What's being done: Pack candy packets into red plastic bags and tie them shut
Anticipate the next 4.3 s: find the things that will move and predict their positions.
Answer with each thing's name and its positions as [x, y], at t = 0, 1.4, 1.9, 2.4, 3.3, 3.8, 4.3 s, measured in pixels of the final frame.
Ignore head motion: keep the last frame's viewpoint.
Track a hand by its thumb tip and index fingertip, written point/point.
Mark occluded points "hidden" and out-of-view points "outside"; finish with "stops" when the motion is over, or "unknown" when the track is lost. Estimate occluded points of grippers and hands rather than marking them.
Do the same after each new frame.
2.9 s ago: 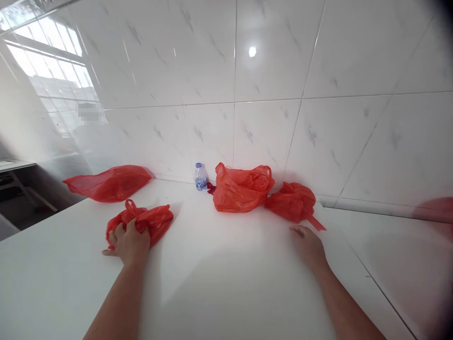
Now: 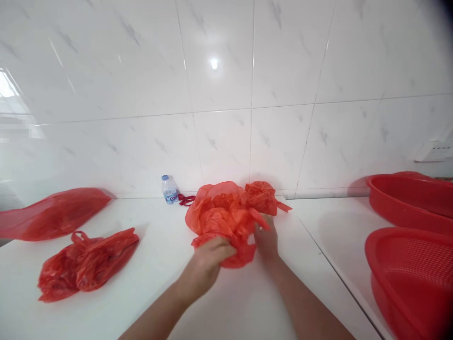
red plastic bag: [248, 227] hidden [301, 209] [216, 246] [213, 255] [220, 255] [225, 252]
red plastic bag: [219, 236] [247, 240] [254, 211] [249, 218] stops
left hand: [217, 253]/[237, 253] [241, 276]/[248, 259] [261, 242]/[255, 219] [235, 273]/[235, 252] [200, 244]/[202, 235] [196, 238]/[206, 235] [189, 238]/[184, 231]

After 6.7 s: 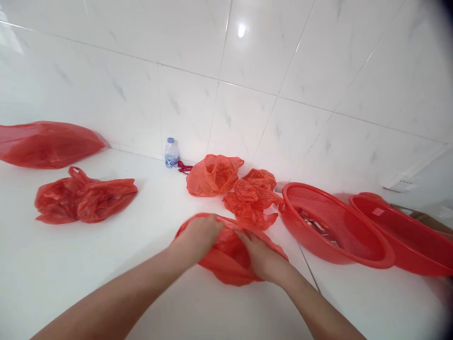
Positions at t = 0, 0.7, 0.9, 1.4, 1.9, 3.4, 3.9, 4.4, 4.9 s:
red plastic bag: [230, 250] [238, 237] [240, 232] [236, 228] [245, 229] [239, 240] [237, 243] [235, 244] [233, 245]
handful of red candy packets: [313, 225] [313, 225] [313, 225] [313, 225] [313, 225] hidden hidden [325, 241] [245, 232]
left hand: [211, 242]/[219, 240] [208, 246]/[214, 258] [205, 236]/[213, 247] [218, 241]/[226, 241] [217, 239]/[226, 238] [214, 233]/[213, 212] [213, 228]/[208, 209] unknown
right hand: [247, 261]/[237, 234] [251, 226]/[249, 213] [253, 225]/[252, 211] [257, 225]/[252, 218] [322, 232]/[326, 221] unknown

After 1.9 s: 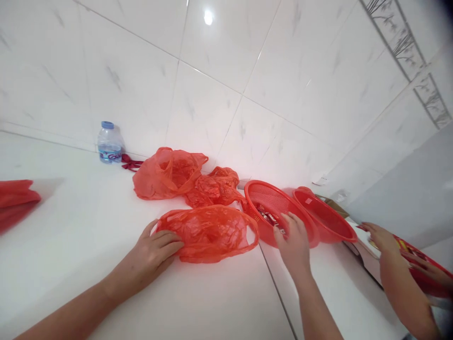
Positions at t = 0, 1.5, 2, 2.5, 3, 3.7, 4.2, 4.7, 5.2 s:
red plastic bag: [207, 234] [200, 248] [198, 251] [195, 254] [192, 256] [200, 254] stops
handful of red candy packets: [270, 218] hidden hidden [278, 234] [206, 242] [208, 249] stops
single red candy packet: [282, 232] [282, 232] [282, 232] [282, 232] [282, 232] [282, 232] [266, 236] [246, 240] [223, 245]
left hand: [173, 253]/[184, 249] [169, 246]/[169, 220] [169, 240]/[163, 217] unknown

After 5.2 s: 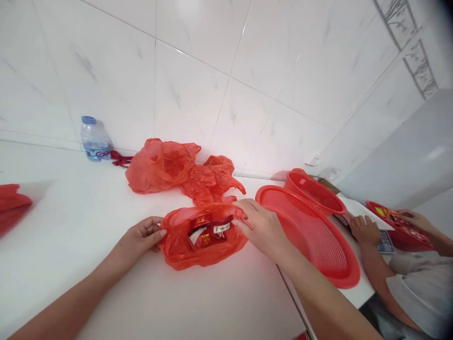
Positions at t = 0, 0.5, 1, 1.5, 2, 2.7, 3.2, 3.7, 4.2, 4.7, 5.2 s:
red plastic bag: [204, 237] [206, 237] [209, 237] [209, 226] [206, 214] [193, 226] [196, 224] [191, 214] [194, 227] [194, 232] [195, 235]
single red candy packet: [222, 228] [220, 240] [220, 240] hidden hidden hidden hidden hidden hidden hidden hidden
left hand: [169, 230]/[171, 222] [169, 229]/[171, 223] [166, 235]/[158, 219] [174, 208]/[169, 197] [144, 159]/[139, 159] [109, 187]/[114, 173] [156, 242]/[169, 209] [168, 186]/[172, 185] [176, 202]/[180, 205] [182, 202]/[184, 205] [194, 204]/[195, 217]
right hand: [239, 219]/[234, 208] [280, 242]/[273, 231] [260, 242]/[266, 218] [246, 211]/[246, 216] [268, 172]/[265, 173] [259, 189]/[256, 180] [229, 224]/[227, 194] [218, 194]/[213, 190] [213, 204]/[209, 207] [211, 202]/[207, 204] [206, 201]/[191, 207]

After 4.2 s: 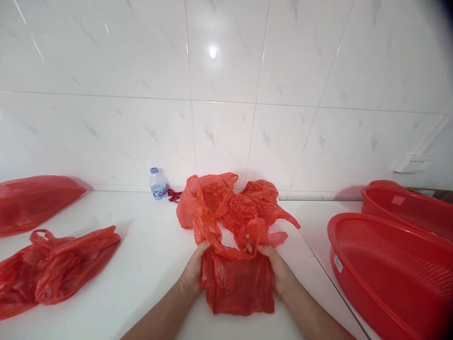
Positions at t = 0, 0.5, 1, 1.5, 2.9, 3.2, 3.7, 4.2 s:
red plastic bag: [238, 276] [239, 284] [240, 292] [241, 299] [244, 304] [247, 301] [248, 302] [235, 281]
left hand: [217, 242]/[220, 246] [222, 243]/[225, 244] [234, 249]/[237, 266] [244, 267]/[243, 251] [236, 271]/[234, 264] [235, 272]/[243, 274] outside outside/[276, 298]
right hand: [257, 245]/[253, 249] [254, 243]/[250, 244] [248, 244]/[232, 250] [242, 248]/[247, 268] [244, 262]/[237, 256] [252, 250]/[243, 241] [248, 247]/[249, 242] [250, 242]/[248, 240]

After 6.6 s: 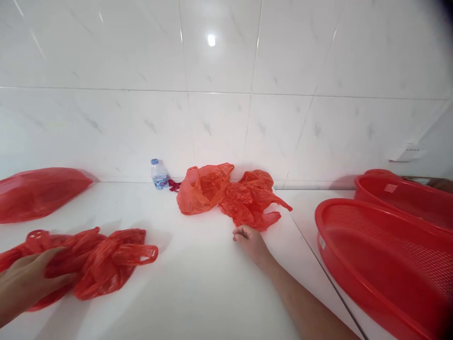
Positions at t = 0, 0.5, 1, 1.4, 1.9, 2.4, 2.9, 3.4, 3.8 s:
red plastic bag: [249, 204] [249, 204] [249, 204] [247, 228] [241, 226] [245, 223] [242, 221] [249, 222] [240, 226]
right hand: [237, 236]/[234, 235] [237, 239]/[232, 239] [257, 229]/[262, 221] [230, 265]/[229, 260] [259, 234]/[257, 225] [286, 219]/[285, 232] [276, 223]/[275, 223] [291, 218]/[280, 222] [282, 224]/[275, 222]

